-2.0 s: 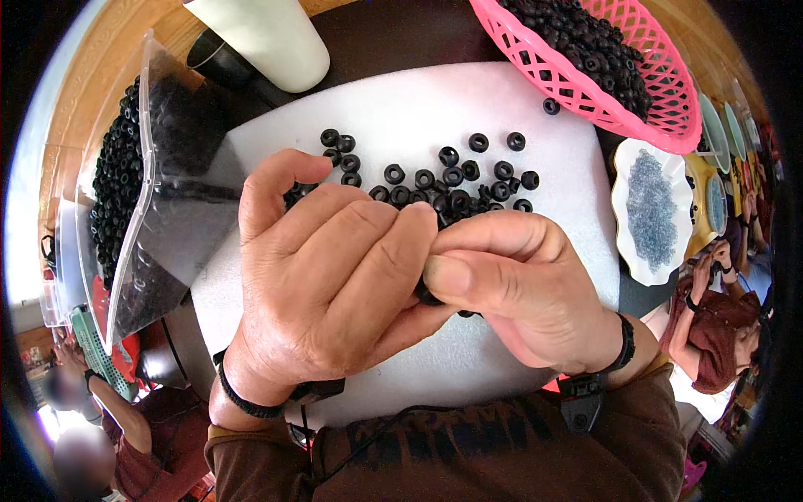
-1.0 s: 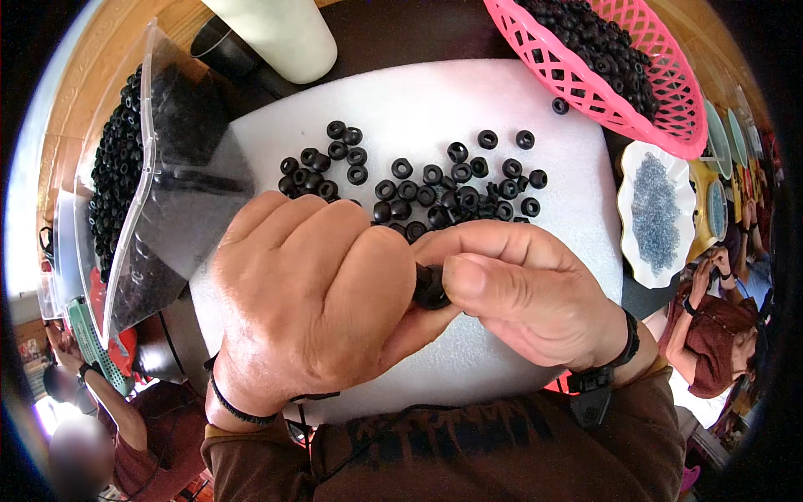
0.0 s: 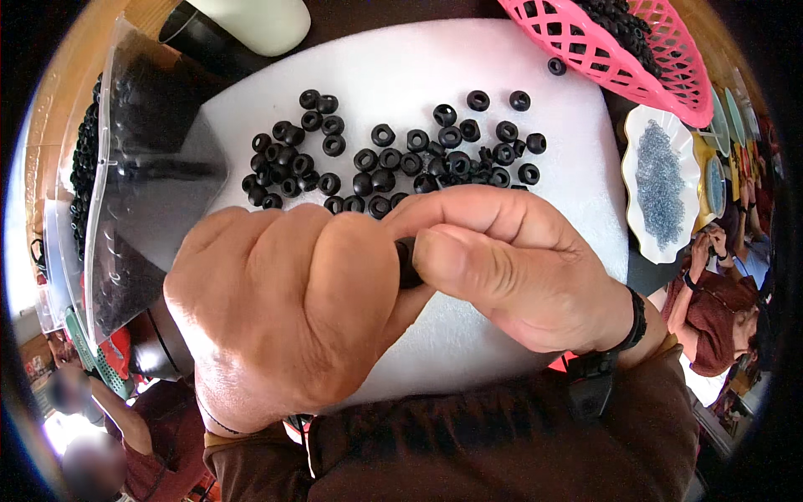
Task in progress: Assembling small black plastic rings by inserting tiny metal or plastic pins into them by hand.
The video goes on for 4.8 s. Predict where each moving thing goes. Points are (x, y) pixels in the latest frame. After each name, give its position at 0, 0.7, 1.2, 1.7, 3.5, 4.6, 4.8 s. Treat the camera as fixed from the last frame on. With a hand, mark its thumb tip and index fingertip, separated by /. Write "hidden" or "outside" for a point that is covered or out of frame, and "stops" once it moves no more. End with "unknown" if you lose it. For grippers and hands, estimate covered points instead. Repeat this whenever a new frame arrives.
black plastic ring with pin: (406, 262) (419, 247) (427, 254) (436, 249) (436, 207) hidden hidden
left hand: (398, 251)/(332, 269) (446, 292)/(345, 244) (444, 284)/(345, 258) (435, 268)/(343, 258) (427, 229)/(420, 135) (453, 101)/(452, 94) (512, 124)/(506, 111)
right hand: (435, 242)/(357, 241) (447, 205)/(408, 221) (438, 209)/(402, 221) (443, 201)/(405, 215) (490, 154)/(414, 203) (404, 500)/(441, 446) (402, 500)/(434, 444)

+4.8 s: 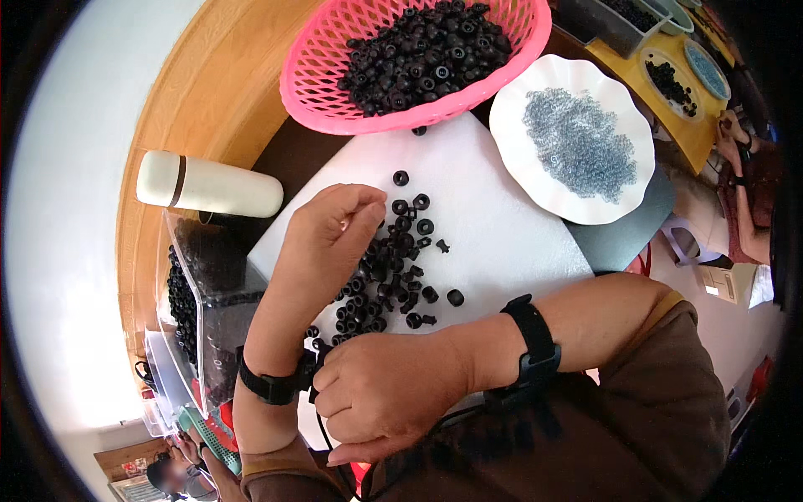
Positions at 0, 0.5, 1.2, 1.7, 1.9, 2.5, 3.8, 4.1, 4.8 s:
black plastic ring: (419, 129) (417, 133) (414, 137) (347, 183) (304, 260) (316, 304) hidden hidden hidden
left hand: (375, 209)/(379, 198) (414, 160)/(417, 130) (423, 148)/(406, 145) (353, 192)/(348, 182) (312, 268)/(303, 245) (338, 313)/(302, 289) (430, 256)/(436, 240) (522, 216)/(524, 208) (343, 262)/(345, 252)
right hand: (344, 455)/(371, 421) (337, 454)/(359, 421) (333, 451)/(361, 420) (315, 419)/(355, 399) (305, 349)/(342, 352) (312, 323)/(308, 301) (363, 479)/(371, 470) (350, 499)/(355, 484) (349, 478)/(350, 458)

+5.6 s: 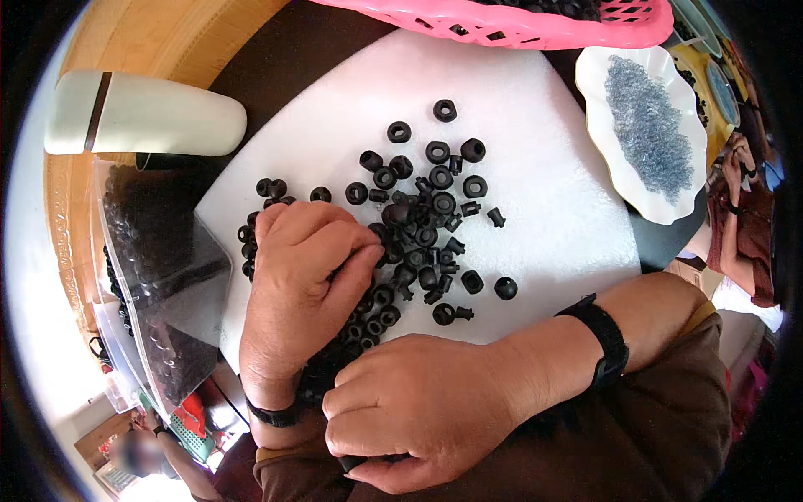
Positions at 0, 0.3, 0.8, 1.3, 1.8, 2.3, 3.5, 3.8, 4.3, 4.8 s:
black plastic ring: (350, 464) (341, 445) (341, 444) (341, 444) (346, 438) (319, 327) (331, 291) (306, 282) hidden hidden
tiny metal spring: hidden hidden hidden hidden hidden (329, 210) (314, 299) hidden hidden hidden
black plastic pin: (464, 314) (464, 314) (464, 314) (464, 314) (464, 314) (464, 314) (464, 314) (464, 314) (464, 314) (423, 309)
left hand: (364, 245)/(363, 235) (345, 242)/(338, 241) (354, 239)/(364, 216) (367, 223)/(362, 219) (387, 224)/(378, 213) (325, 217)/(313, 216) (312, 315)/(279, 296) (327, 307)/(280, 289) (306, 246)/(307, 227) (435, 328)/(456, 306)
right hand: (366, 469)/(361, 443) (364, 453)/(369, 427) (365, 450)/(377, 426) (367, 451)/(377, 430) (357, 441)/(357, 420) (337, 362)/(304, 320) (348, 328)/(333, 294) (321, 318)/(296, 275) (354, 251)/(344, 230) (395, 206)/(371, 190)

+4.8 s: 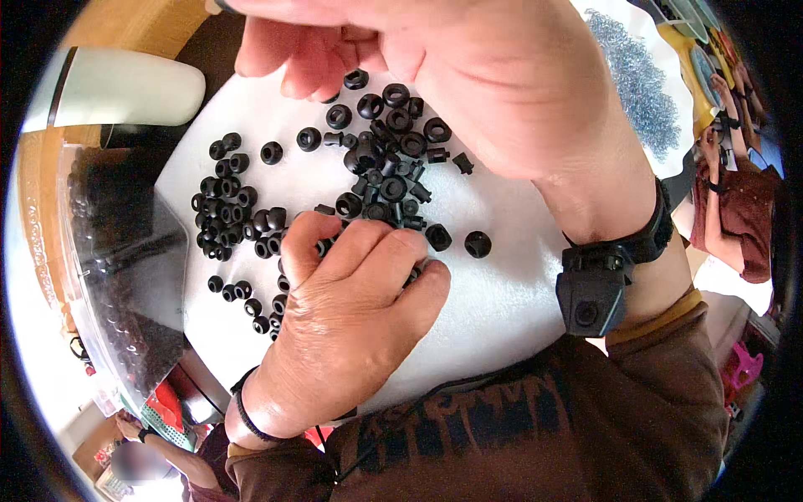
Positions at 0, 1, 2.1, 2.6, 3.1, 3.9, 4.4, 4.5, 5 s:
black plastic ring: hidden (231, 202) (271, 210) (273, 215) (260, 223) (271, 256) (277, 248) (280, 242) (288, 235)
black plastic pin: (376, 269) (213, 228) (252, 213) (271, 220) (261, 212) hidden hidden hidden hidden
left hand: (402, 301)/(423, 275) (181, 261)/(181, 198) (228, 246)/(214, 193) (249, 246)/(218, 192) (263, 252)/(225, 184) (279, 249)/(221, 193) (287, 256)/(237, 189) (290, 251)/(243, 185) (300, 250)/(239, 181)
right hand: (304, 100)/(294, 109) (228, 238)/(229, 177) (283, 247)/(260, 200) (285, 249)/(269, 215) (269, 227)/(249, 198) (247, 218)/(243, 218) (254, 208)/(232, 213) (256, 198)/(229, 205) (274, 187)/(240, 187)

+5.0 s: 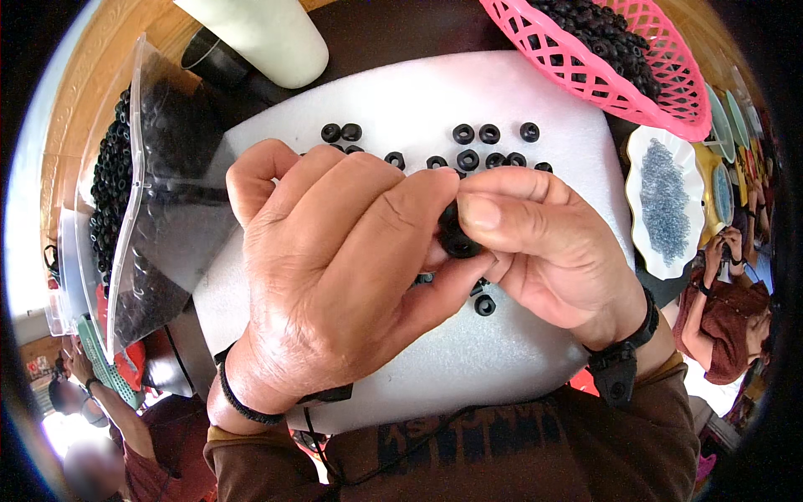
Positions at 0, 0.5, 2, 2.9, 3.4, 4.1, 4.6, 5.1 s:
black plastic ring: (459, 240) (450, 253) (452, 266) (454, 262) (457, 251) (421, 276) (433, 254) (438, 258)
left hand: (429, 254)/(435, 177) (427, 256)/(405, 213) (434, 276)/(400, 241) (432, 264)/(393, 244) (463, 299)/(408, 250) (408, 229)/(386, 252) (405, 215)/(368, 256) unknown
right hand: (484, 199)/(435, 182) (475, 224)/(433, 211) (468, 257)/(415, 253) (477, 246)/(427, 254) (477, 227)/(429, 256) (474, 240)/(415, 304) (488, 278)/(427, 319) (415, 476)/(413, 439)

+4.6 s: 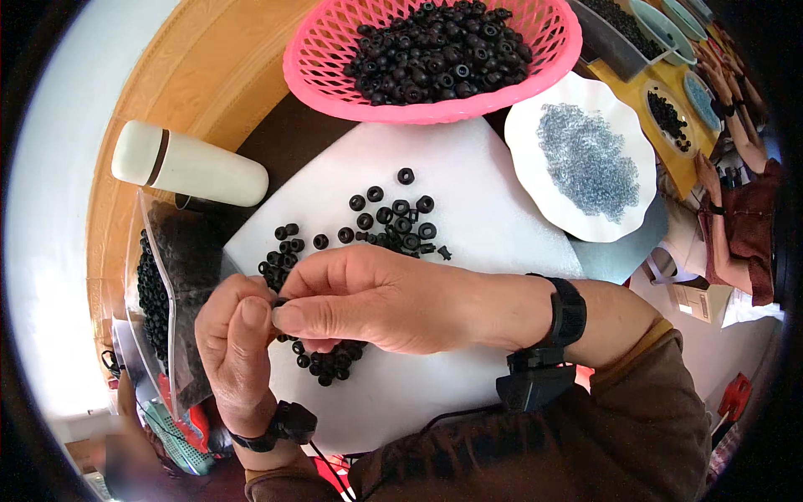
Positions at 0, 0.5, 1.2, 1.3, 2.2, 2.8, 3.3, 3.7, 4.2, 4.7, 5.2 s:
black plastic ring: (279, 305) (288, 306) (301, 307) (300, 308) (293, 330) (295, 324) (281, 299) hidden hidden hidden hidden
black plastic ring: (345, 235) (345, 235) (345, 235) (345, 235) (345, 235) (345, 235) (345, 235) (345, 235) (344, 234) (327, 244) (311, 310)
left hand: (247, 293)/(270, 312) (209, 24)/(223, 57) (271, 286)/(284, 302) (272, 289)/(286, 304) (262, 317)/(286, 320) (265, 334)/(281, 326) (249, 307)/(262, 308) (331, 27)/(320, 80) (336, 242)/(338, 227) (327, 260)/(316, 240) (308, 326)/(290, 304)
right hand: (281, 312)/(291, 338) (335, 450)/(353, 431) (286, 279)/(315, 322) (286, 285)/(317, 324) (285, 318)/(313, 343) (287, 309)/(321, 336) (289, 272)/(317, 327) (360, 433)/(378, 414) (378, 433)/(391, 416) (348, 390)/(371, 376) (308, 321)/(310, 316)

